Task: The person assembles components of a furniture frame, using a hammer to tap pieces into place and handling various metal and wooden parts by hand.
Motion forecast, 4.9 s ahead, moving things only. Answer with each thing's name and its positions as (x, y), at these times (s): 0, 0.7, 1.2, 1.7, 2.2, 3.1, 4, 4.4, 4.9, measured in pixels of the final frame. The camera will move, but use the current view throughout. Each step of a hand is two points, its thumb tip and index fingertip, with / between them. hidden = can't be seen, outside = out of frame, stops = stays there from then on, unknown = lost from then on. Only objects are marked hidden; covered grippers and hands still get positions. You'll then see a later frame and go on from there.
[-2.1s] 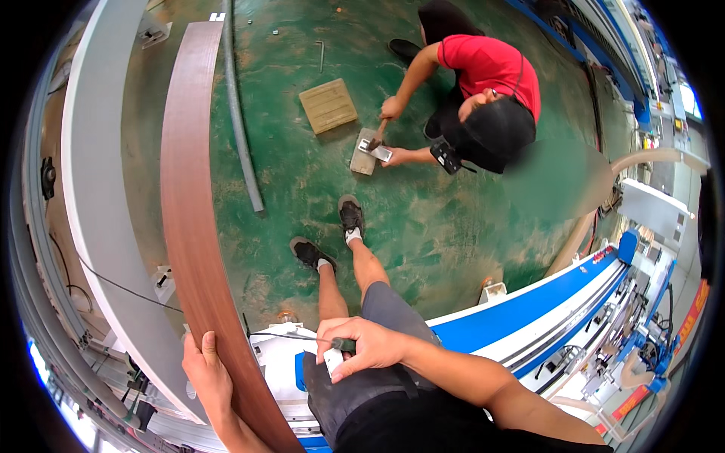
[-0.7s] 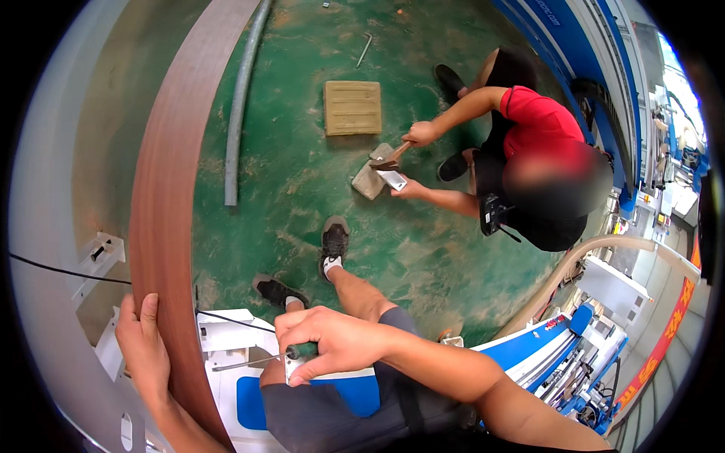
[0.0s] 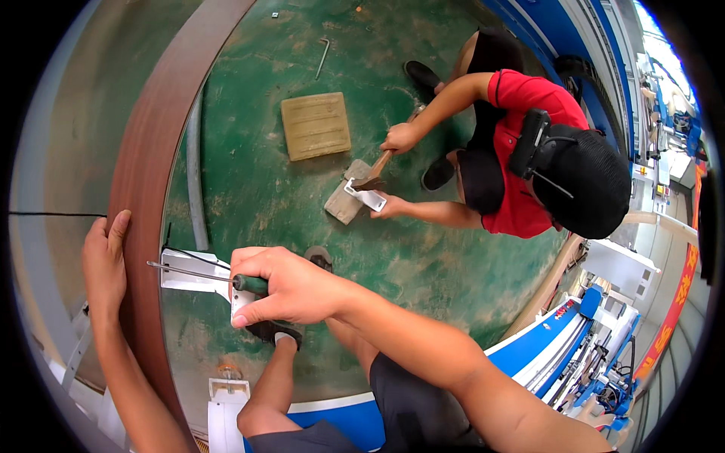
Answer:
long brown wooden board with white bracket: (138, 210) (110, 155) (121, 140) (109, 146) (129, 165) (148, 181) (129, 171) (139, 172) (165, 167)
green-handled screwdriver: (236, 281) (191, 272) (203, 242) (298, 184) (327, 153) (243, 216) (311, 205) (343, 201) (266, 180)
larger grey brick piece: (343, 204) (343, 204) (343, 204) (343, 204) (343, 204) (343, 204) (338, 199) (324, 204) (252, 192)
left hand: (122, 210)/(115, 238) (73, 227)/(74, 202) (79, 199)/(82, 206) (90, 214)/(95, 225) (113, 229)/(102, 254) (129, 229)/(110, 254) (110, 216)/(96, 241) (124, 200)/(104, 229) (148, 191)/(122, 217)
right hand: (237, 327)/(237, 299) (206, 295)/(209, 272) (208, 273)/(201, 252) (284, 190)/(279, 183) (335, 154)/(335, 155) (251, 222)/(248, 217) (333, 223)/(358, 189) (317, 215)/(342, 193) (255, 194)/(261, 176)

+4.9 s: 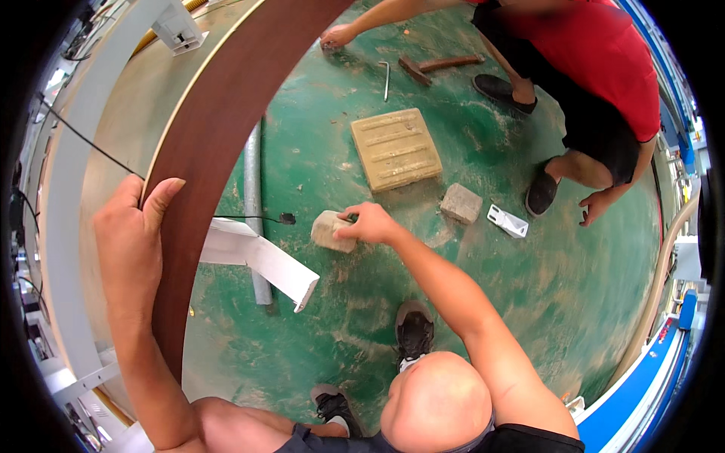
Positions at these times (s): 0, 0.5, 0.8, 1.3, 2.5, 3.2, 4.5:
long brown wooden board with white bracket: (204, 153) (238, 120) (256, 119) (271, 121) (249, 139) (242, 132) (255, 147)
green-handled screwdriver: (349, 219) (358, 211) (359, 213) (362, 211) (328, 191) (328, 188) (324, 185)
larger grey brick piece: (332, 231) (335, 218) (330, 221) (330, 218) (301, 211) (295, 190) (301, 192)
left hand: (175, 178)/(138, 212) (212, 158)/(171, 185) (221, 166)/(185, 190) (248, 156)/(215, 181) (245, 152)/(219, 176) (237, 157)/(214, 181) (242, 186)/(237, 142)
right hand: (335, 235)/(342, 216) (336, 227)/(345, 210) (333, 228)/(344, 212) (333, 224)/(341, 213) (302, 216)/(306, 189) (303, 208)/(306, 184) (306, 208)/(307, 185)

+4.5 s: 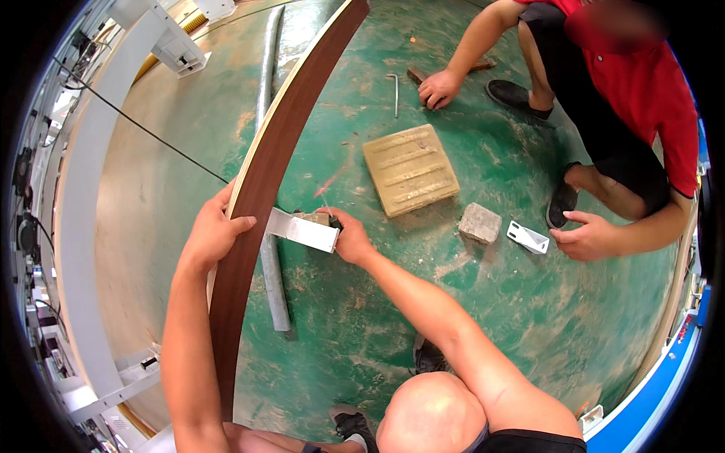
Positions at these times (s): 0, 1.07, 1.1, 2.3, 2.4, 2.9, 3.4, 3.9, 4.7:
long brown wooden board with white bracket: (261, 181) (257, 188) (257, 189) (269, 210) (272, 215) (266, 214) (260, 200) (258, 210) (263, 209)
green-handled screwdriver: (333, 219) (332, 217) (332, 216) (340, 221) (342, 224) (337, 224) (389, 240) (394, 259) (394, 259)
larger grey brick piece: (314, 219) (302, 242) stops
wooden-handled claw hammer: (453, 71) (453, 71) (453, 71) (453, 71) (453, 71) (453, 71) (453, 71) (453, 71) (420, 141)
left hand: (250, 222)/(243, 176) (252, 209)/(248, 178) (253, 210)/(247, 179) (266, 239)/(255, 211) (268, 242)/(258, 214) (262, 239)/(256, 218) (256, 242)/(252, 221) stops
right hand: (319, 235)/(320, 211) (318, 238)/(325, 210) (318, 238)/(325, 211) (326, 243)/(332, 216) (328, 244)/(334, 218) (326, 245)/(332, 217) (370, 259)/(382, 235) (462, 121)/(461, 92) (409, 154)/(411, 140)

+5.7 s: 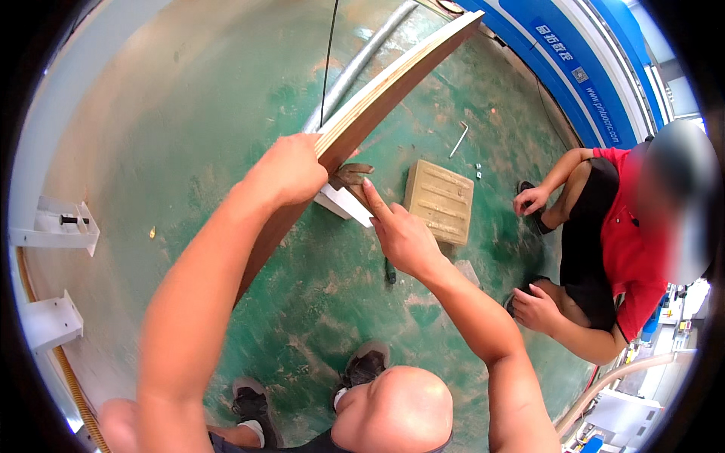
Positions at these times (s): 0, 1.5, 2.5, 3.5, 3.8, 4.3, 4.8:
wooden-handled claw hammer: (368, 198) (370, 221) (365, 220) (366, 219) (377, 222) (365, 221) (363, 219)
left hand: (315, 174)/(318, 155) (310, 168)/(317, 155) (305, 175)/(312, 154) (305, 163)/(315, 154) (303, 168)/(316, 156) (308, 169)/(319, 156) (310, 166)/(317, 156)
right hand: (374, 226)/(364, 183) (387, 263)/(392, 223) (384, 263)/(383, 222) (382, 259)/(390, 218) (388, 266)/(396, 224) (377, 260)/(380, 219) (387, 265)/(388, 223)

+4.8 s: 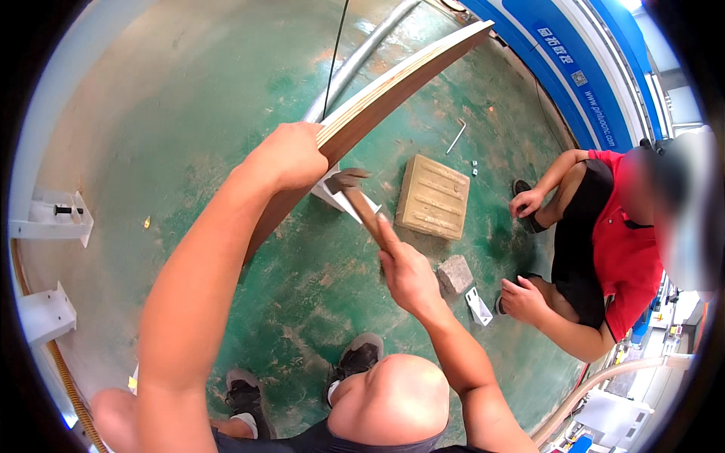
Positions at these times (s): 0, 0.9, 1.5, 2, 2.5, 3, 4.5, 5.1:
long brown wooden board with white bracket: (338, 138) (308, 156) (307, 147) (301, 148) (300, 149) (288, 140) (279, 133) (281, 121)
wooden-handled claw hammer: (365, 212) (414, 290) (401, 300) (415, 317) stops
left hand: (312, 158)/(318, 148) (301, 168)/(305, 144) (300, 165)/(307, 142) (298, 163)/(305, 140) (297, 161)/(302, 140) (288, 151)/(296, 129) (270, 146)/(283, 127) (259, 142)/(274, 110)
right hand: (383, 258)/(386, 217) (412, 317)/(425, 298) (399, 324)/(409, 313) (400, 332)/(399, 332) (394, 330)/(398, 334) stops

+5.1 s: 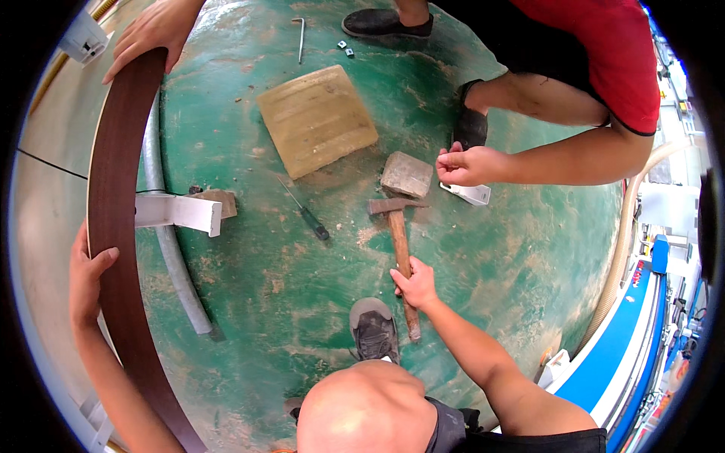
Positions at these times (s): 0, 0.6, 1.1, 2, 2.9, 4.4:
long brown wooden board with white bracket: (112, 215) (109, 215) (118, 252) (116, 188) (108, 191) (112, 213)
left hand: (109, 254)/(105, 211) (109, 251)/(107, 222) (114, 240)/(112, 215) (116, 238)/(110, 212) (103, 242)/(92, 214) (107, 276)/(98, 262)
right hand: (392, 271)/(399, 271) (398, 271)/(401, 268) (407, 271)/(415, 264) (417, 306)/(431, 315) (426, 295)/(427, 312) (433, 293)/(431, 307)

